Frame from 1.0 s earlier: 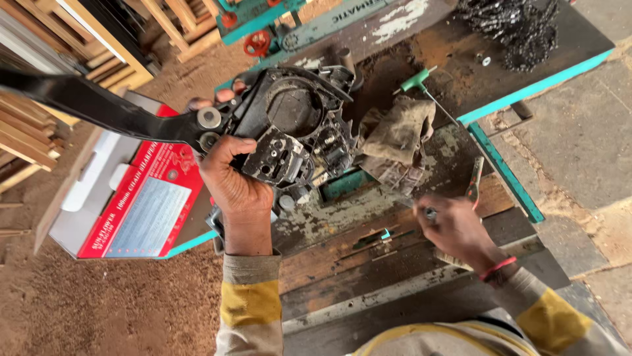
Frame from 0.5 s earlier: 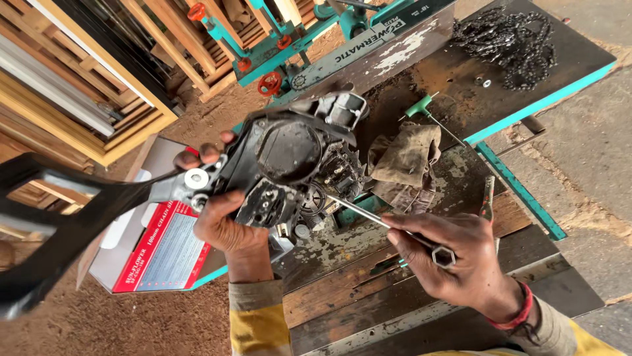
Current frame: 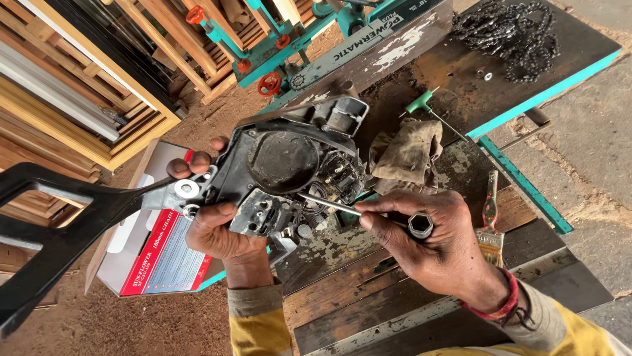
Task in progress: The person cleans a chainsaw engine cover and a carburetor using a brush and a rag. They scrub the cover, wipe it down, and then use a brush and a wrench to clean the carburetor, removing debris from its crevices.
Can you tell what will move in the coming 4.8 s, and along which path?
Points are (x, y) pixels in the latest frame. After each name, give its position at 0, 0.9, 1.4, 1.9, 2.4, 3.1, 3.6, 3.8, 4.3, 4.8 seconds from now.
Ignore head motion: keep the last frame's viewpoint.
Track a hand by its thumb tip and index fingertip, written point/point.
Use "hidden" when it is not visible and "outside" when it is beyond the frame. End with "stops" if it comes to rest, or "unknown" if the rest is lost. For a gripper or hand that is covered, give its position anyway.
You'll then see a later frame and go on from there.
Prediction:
black chainsaw cover with hand guard: (229, 178) (235, 175) (240, 170) (260, 172) (263, 169) (278, 174) (249, 173) (238, 177) (245, 175) (269, 179)
metal T-shaped socket wrench with screwdriver tip: (370, 215) (380, 207) (345, 221) (343, 174) (365, 186) (332, 176) (388, 209) (387, 210) (359, 210) (349, 211)
left hand: (233, 211)/(188, 173) (235, 206)/(193, 170) (248, 202)/(203, 158) (262, 205)/(229, 162) (271, 193)/(237, 150) (276, 191)/(252, 147) (251, 197)/(219, 152) (236, 205)/(201, 161) (242, 208)/(213, 154) (266, 205)/(240, 149)
right hand: (374, 220)/(363, 210) (394, 211)/(387, 209) (356, 237)/(350, 222) (351, 187)/(343, 191) (371, 184)/(366, 190) (344, 183)/(340, 180) (393, 200)/(394, 203) (401, 212)/(389, 208) (380, 217)/(365, 211) (387, 210)/(367, 209)

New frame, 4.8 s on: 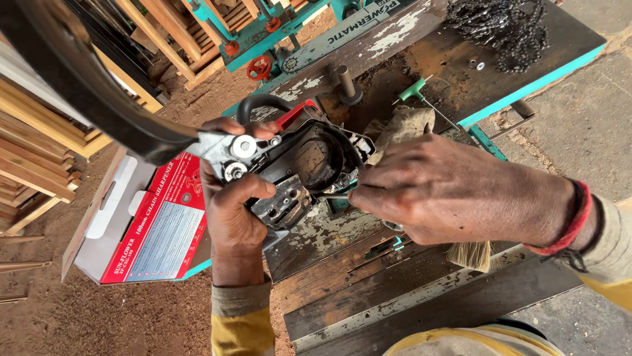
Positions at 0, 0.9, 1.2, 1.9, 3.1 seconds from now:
black chainsaw cover with hand guard: (269, 163) (238, 153) (228, 155) (247, 162) (254, 154)
metal T-shaped socket wrench with screwdriver tip: (351, 197) (360, 199) (367, 197) (386, 180) (378, 188)
left hand: (265, 191)/(238, 131) (237, 188)/(194, 130) (229, 191)/(182, 137) (249, 188)/(206, 147) (259, 193)/(203, 137)
right hand: (389, 196)/(369, 195) (385, 225)/(363, 195) (388, 215)/(371, 198) (416, 189)/(403, 185) (391, 195)/(382, 194)

